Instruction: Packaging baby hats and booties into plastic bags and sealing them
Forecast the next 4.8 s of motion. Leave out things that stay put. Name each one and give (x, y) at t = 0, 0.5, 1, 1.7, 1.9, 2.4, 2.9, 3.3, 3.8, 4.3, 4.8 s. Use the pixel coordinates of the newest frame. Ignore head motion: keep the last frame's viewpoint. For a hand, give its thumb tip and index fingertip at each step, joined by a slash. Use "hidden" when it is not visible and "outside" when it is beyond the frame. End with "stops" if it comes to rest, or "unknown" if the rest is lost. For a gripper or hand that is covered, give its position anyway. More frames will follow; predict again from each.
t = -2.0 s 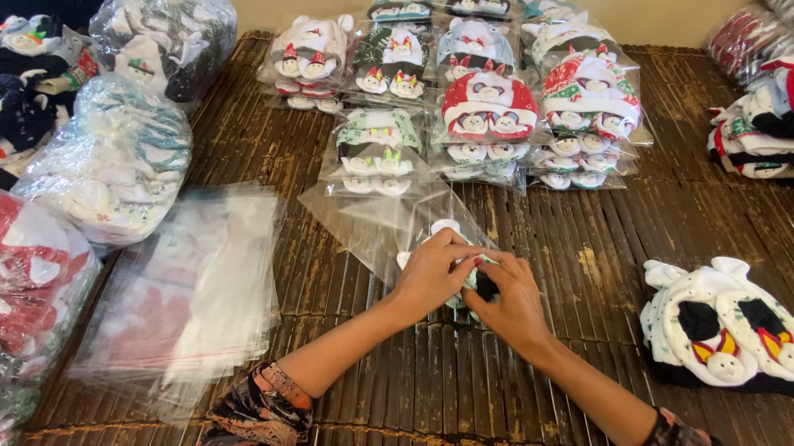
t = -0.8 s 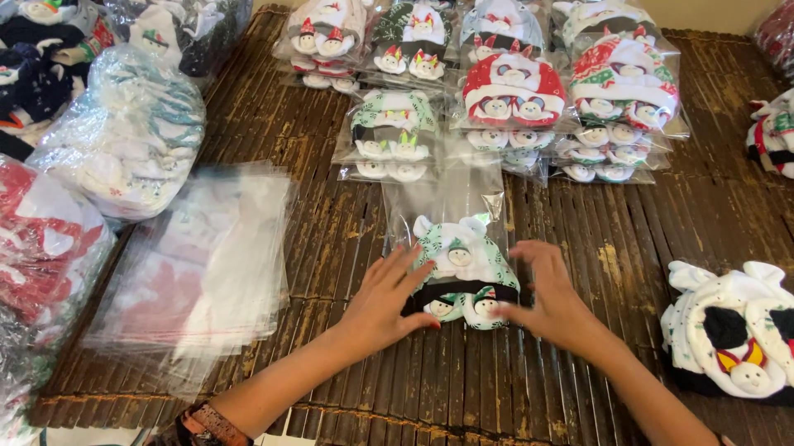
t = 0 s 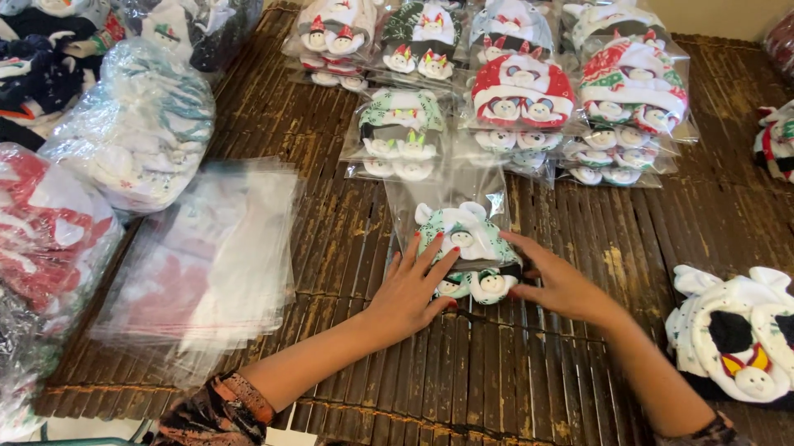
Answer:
mint green baby hat and booties set: (465, 253) (455, 253) (446, 245) (451, 234) (461, 229) (463, 231) (465, 226) (478, 235) (484, 251) (468, 264) (464, 267)
clear plastic bag: (449, 219) (437, 221) (421, 209) (430, 202) (447, 198) (452, 202) (443, 198) (453, 208) (457, 227) (434, 239) (453, 248)
left hand: (449, 296)/(456, 250) (433, 296)/(447, 250) (485, 287)/(494, 239) (484, 251)/(508, 212) (499, 265)/(503, 211) (422, 230)/(393, 223) (456, 225)/(424, 214) (454, 243)/(440, 228) (461, 310)/(460, 304) (481, 298)/(496, 265) (490, 305)/(509, 271)
right hand: (509, 290)/(499, 234) (503, 288)/(495, 244) (499, 262)/(509, 242) (521, 242)/(515, 239) (531, 245)/(529, 243) (508, 238)/(513, 249) (505, 220)/(517, 228) (512, 232)/(519, 227) (516, 255)/(515, 249) (505, 276)/(500, 259) (497, 305)/(505, 248)

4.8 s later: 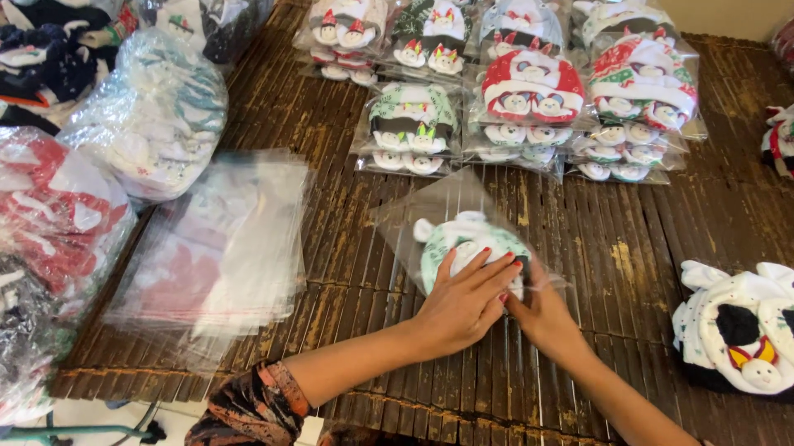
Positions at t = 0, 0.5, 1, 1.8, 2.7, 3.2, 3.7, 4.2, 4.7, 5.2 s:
mint green baby hat and booties set: (473, 260) (480, 262) (467, 245) (458, 240) (445, 239) (448, 239) (447, 240) (445, 242) stops
clear plastic bag: (462, 242) (464, 243) (462, 240) (453, 230) (443, 232) (447, 235) (443, 231) stops
left hand: (498, 298)/(519, 265) (500, 302)/(523, 276) (477, 305)/(504, 293) (473, 328)/(462, 280) (421, 271)/(429, 257) (441, 264)/(438, 262) (449, 275)/(446, 266) (440, 261)/(447, 238) (447, 313)/(457, 286) (425, 308)/(449, 272)
right hand: (504, 299)/(513, 243) (505, 361)/(501, 324) (485, 295)/(474, 261) (500, 296)/(486, 268) (468, 302)/(481, 267) (475, 312)/(464, 286) (435, 312)/(444, 273) (427, 319)/(442, 272) (448, 311)/(444, 275) (465, 324)/(472, 295)

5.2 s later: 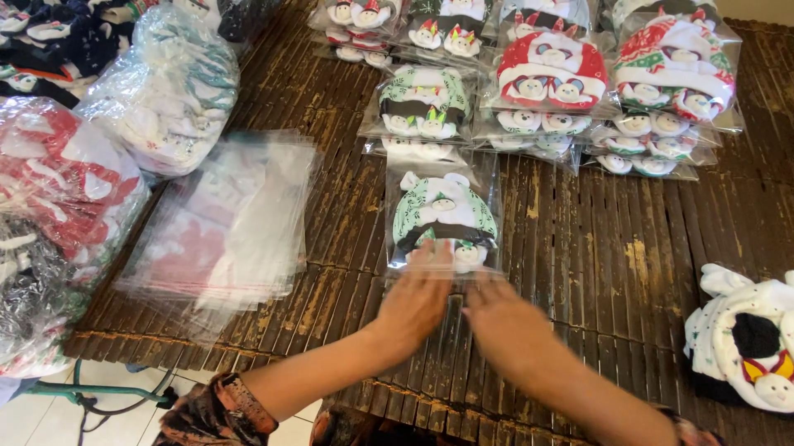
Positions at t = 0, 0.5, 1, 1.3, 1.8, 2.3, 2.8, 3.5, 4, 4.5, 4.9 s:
clear plastic bag: (443, 214) (439, 217) (443, 218) (441, 218) (441, 220) (440, 220) (439, 221) (434, 221) (439, 231) stops
left hand: (425, 294)/(450, 258) (460, 244)/(460, 236) (458, 250)/(460, 244) (465, 247)/(468, 234) (463, 269)/(461, 237) (476, 290)/(455, 243) (428, 290)/(434, 226) (434, 280)/(459, 243) (445, 286)/(459, 247) (434, 350)/(448, 257) (423, 245)/(434, 219)
right hand: (463, 312)/(473, 283) (499, 223)/(495, 213) (496, 227)/(491, 217) (494, 229)/(489, 217) (494, 230)/(487, 217) (494, 228)/(487, 217) (439, 338)/(429, 336) (434, 279)/(433, 239) (450, 284)/(434, 247) (434, 336)/(448, 273) (502, 239)/(487, 231)

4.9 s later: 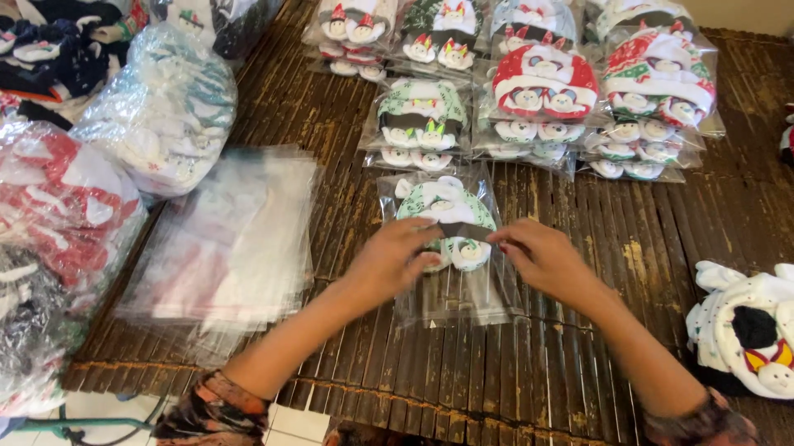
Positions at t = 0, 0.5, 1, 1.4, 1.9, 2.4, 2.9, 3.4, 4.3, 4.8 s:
clear plastic bag: (448, 245) (451, 240) (455, 247) (451, 245) (452, 257) stops
left hand: (434, 256)/(443, 230) (456, 249)/(466, 215) (426, 331)/(498, 298) (472, 277)/(466, 266) (453, 236)/(474, 211) (457, 242)/(476, 215) (454, 239)/(468, 213) (456, 238)/(473, 212) (463, 247)/(478, 236) (458, 254)/(474, 237)
right hand: (508, 247)/(492, 240) (448, 321)/(465, 278) (485, 368)/(491, 349) (463, 352)/(455, 315) (486, 299)/(476, 270) (458, 281)/(469, 252) (475, 313)/(471, 277) (449, 293)/(465, 245) (450, 312)/(468, 260) (539, 254)/(539, 263)

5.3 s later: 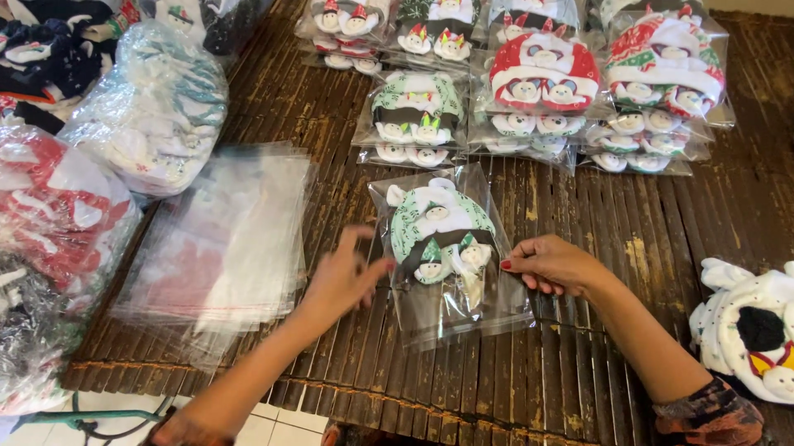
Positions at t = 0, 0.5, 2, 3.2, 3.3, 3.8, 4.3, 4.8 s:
mint green baby hat and booties set: (442, 232) (442, 230) (443, 219) (409, 84) stops
clear plastic bag: (450, 254) (448, 252) (443, 219) (408, 86) stops
white baby hat with ears and black brim: (751, 328) (751, 328) (751, 328) (751, 328) (751, 328) (789, 322) (789, 329) outside
white bootie with unicorn face: (767, 348) (767, 348) (767, 348) (767, 348) (767, 348) (770, 333) (770, 330) (777, 303)
left hand: (387, 263)/(370, 232) (396, 284)/(374, 245) (397, 248)/(382, 211) (379, 112)/(366, 84) (393, 130)/(381, 101) (435, 213)/(437, 186) (436, 229)/(438, 208) (435, 242)/(441, 221)
right hand: (509, 265)/(512, 269) (513, 259)/(516, 264) (502, 259)/(502, 234) (556, 197)/(555, 176) (655, 253)/(662, 211) (730, 358)/(758, 302) (763, 355)/(773, 304) outside

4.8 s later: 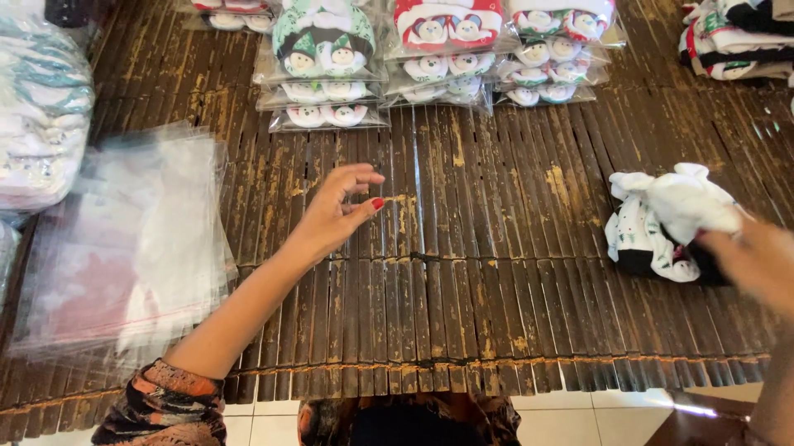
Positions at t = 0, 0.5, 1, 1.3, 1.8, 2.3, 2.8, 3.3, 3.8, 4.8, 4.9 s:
white baby hat with ears and black brim: (697, 216) (451, 206) (405, 183) (397, 191) (395, 185) (396, 191) (396, 187) (410, 191) (416, 187) (409, 181) (409, 179)
white bootie with unicorn face: (684, 214) (424, 229) (396, 213) (388, 207) (385, 202) (391, 206) (445, 154) (461, 163) (413, 214) (411, 228) (410, 229)
white bootie with unicorn face: (718, 212) (466, 202) (436, 187) (429, 189) (443, 154) (500, 161) stops
left hand: (379, 206)/(383, 183) (414, 185)/(423, 201) (399, 199)/(383, 162) (392, 188)/(365, 150) (380, 175)/(381, 171) (374, 184)/(381, 172) (382, 175)/(384, 174) (398, 220)/(400, 213) (399, 197)/(399, 195) (387, 229)/(398, 200) (387, 235)/(393, 221)
right hand: (707, 235)/(707, 221) (428, 264)/(427, 206) (443, 177)/(457, 176) (446, 180)/(456, 164) (478, 165)/(477, 155) (459, 206)/(449, 182) (482, 145)/(474, 146) (481, 151)/(475, 153) (410, 231)/(408, 226) (427, 227)/(423, 206) (426, 231)/(421, 219)

